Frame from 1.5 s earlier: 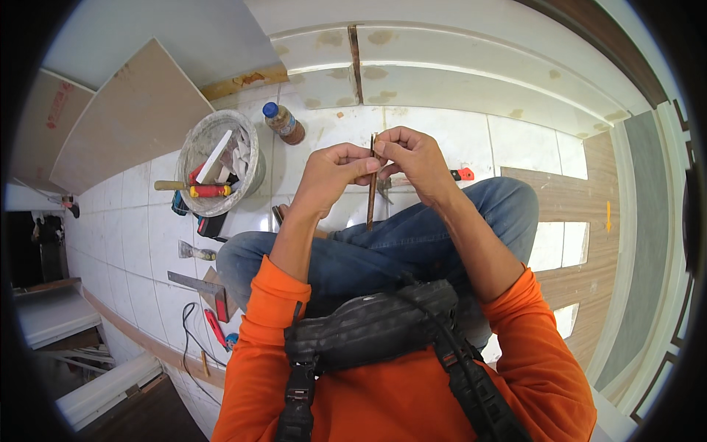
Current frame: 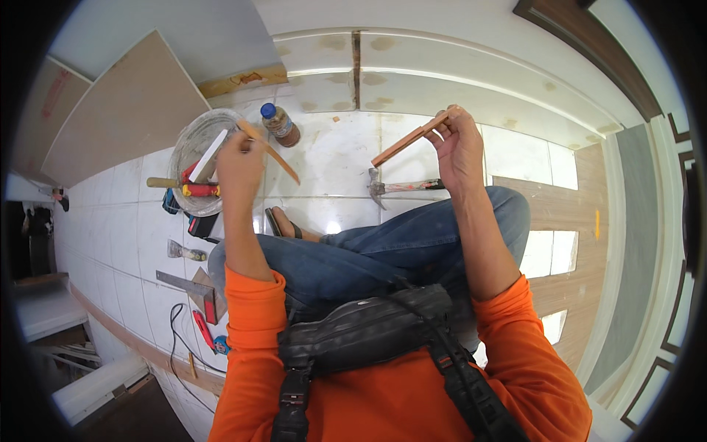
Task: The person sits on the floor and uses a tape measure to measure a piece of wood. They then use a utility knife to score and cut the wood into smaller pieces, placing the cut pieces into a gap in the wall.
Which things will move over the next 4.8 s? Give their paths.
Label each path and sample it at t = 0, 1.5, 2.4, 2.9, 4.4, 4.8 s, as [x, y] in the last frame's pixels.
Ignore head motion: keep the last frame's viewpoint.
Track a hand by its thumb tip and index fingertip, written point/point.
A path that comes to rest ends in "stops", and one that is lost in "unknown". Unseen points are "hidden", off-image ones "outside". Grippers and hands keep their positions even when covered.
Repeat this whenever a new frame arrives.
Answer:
thin wood strip: [409, 139] [382, 127] [364, 80] [361, 80] [371, 83] [378, 82]
thin reddish wood strip: [271, 151] hidden [302, 189] stops
left hand: [266, 141]/[261, 135] [339, 138]/[334, 125] [364, 94]/[356, 94] [358, 94]/[354, 93] [371, 92]/[377, 104] [367, 92]/[372, 106]
right hand: [452, 113]/[446, 109] [406, 118]/[402, 119] [376, 82]/[379, 72] [363, 72]/[366, 66] [368, 71]/[373, 70] [375, 74]/[374, 67]

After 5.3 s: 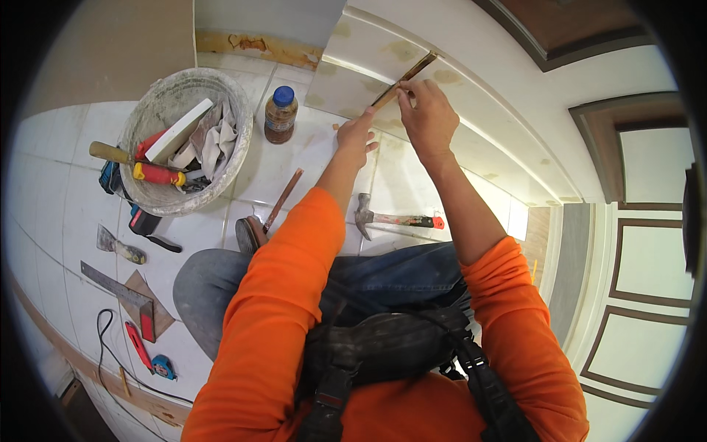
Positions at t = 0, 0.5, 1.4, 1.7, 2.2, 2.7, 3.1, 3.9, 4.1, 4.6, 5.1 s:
thin wood strip: [386, 99] [381, 101] [385, 102] [371, 102] [379, 104] [379, 104] [385, 132] [401, 172] [406, 183] [390, 211] [400, 187]
left hand: [372, 108]/[365, 119] [375, 110]/[369, 119] [374, 110]/[366, 122] [378, 125]/[364, 119] [389, 132]/[366, 115] [366, 121]/[364, 117] [360, 129]/[369, 127] [381, 184]/[386, 170] [395, 190]/[402, 177] [402, 180]/[393, 172] [385, 153]/[385, 148]
right hand: [401, 90]/[405, 88] [398, 90]/[404, 91] [398, 93]/[402, 92] [392, 88]/[399, 88] [398, 89]/[402, 90] [396, 90]/[401, 84] [404, 147]/[409, 143] [421, 177]/[409, 178] [422, 179]/[414, 185] [413, 183]/[405, 174] [412, 191]/[405, 178]

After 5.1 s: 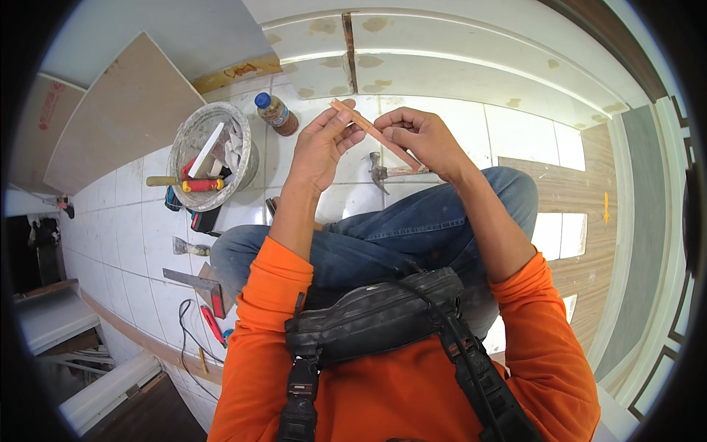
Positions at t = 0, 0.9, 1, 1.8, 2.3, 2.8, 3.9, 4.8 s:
thin wood strip: [376, 135] [392, 146] [398, 139] [339, 108] [351, 116] [366, 111] [163, 354] hidden
thin reddish wood strip: [303, 179] [303, 179] [305, 177] [329, 161] [328, 163] hidden [166, 364] hidden
bunch of wood offcuts: hidden hidden hidden hidden [237, 393] [237, 393] [237, 393] [242, 408]
left hand: [345, 111]/[353, 107] [375, 127]/[382, 128] [356, 123]/[357, 126] [329, 154]/[327, 150] [332, 158]/[330, 161] [355, 127]/[338, 123] [292, 345]/[273, 341] [303, 344]/[285, 340]
right hand: [384, 134]/[380, 126] [390, 139]/[392, 140] [397, 130]/[398, 129] [352, 114]/[347, 110] [347, 122]/[351, 114] [357, 119]/[354, 123] [172, 357]/[171, 352] [245, 404]/[242, 400]

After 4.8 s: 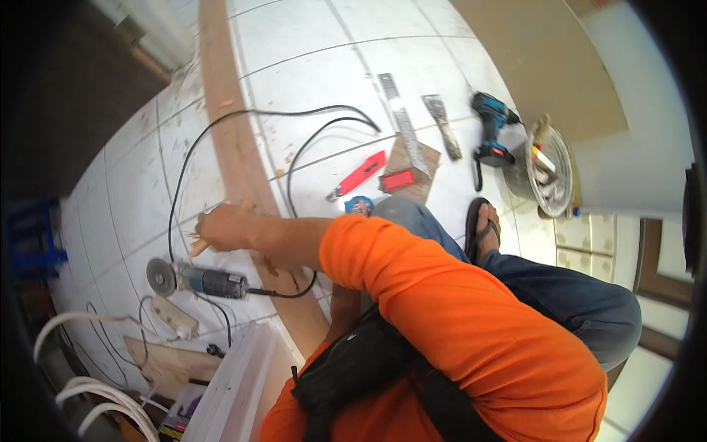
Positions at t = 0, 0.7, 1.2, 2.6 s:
bunch of wood offcuts: [200, 244] [459, 111] [608, 70] hidden
left hand: [358, 288]/[354, 267] [361, 292]/[353, 267] [364, 289]/[357, 267] [168, 11]/[173, 48]
right hand: [212, 246]/[214, 237] outside [598, 48]/[592, 52] unknown

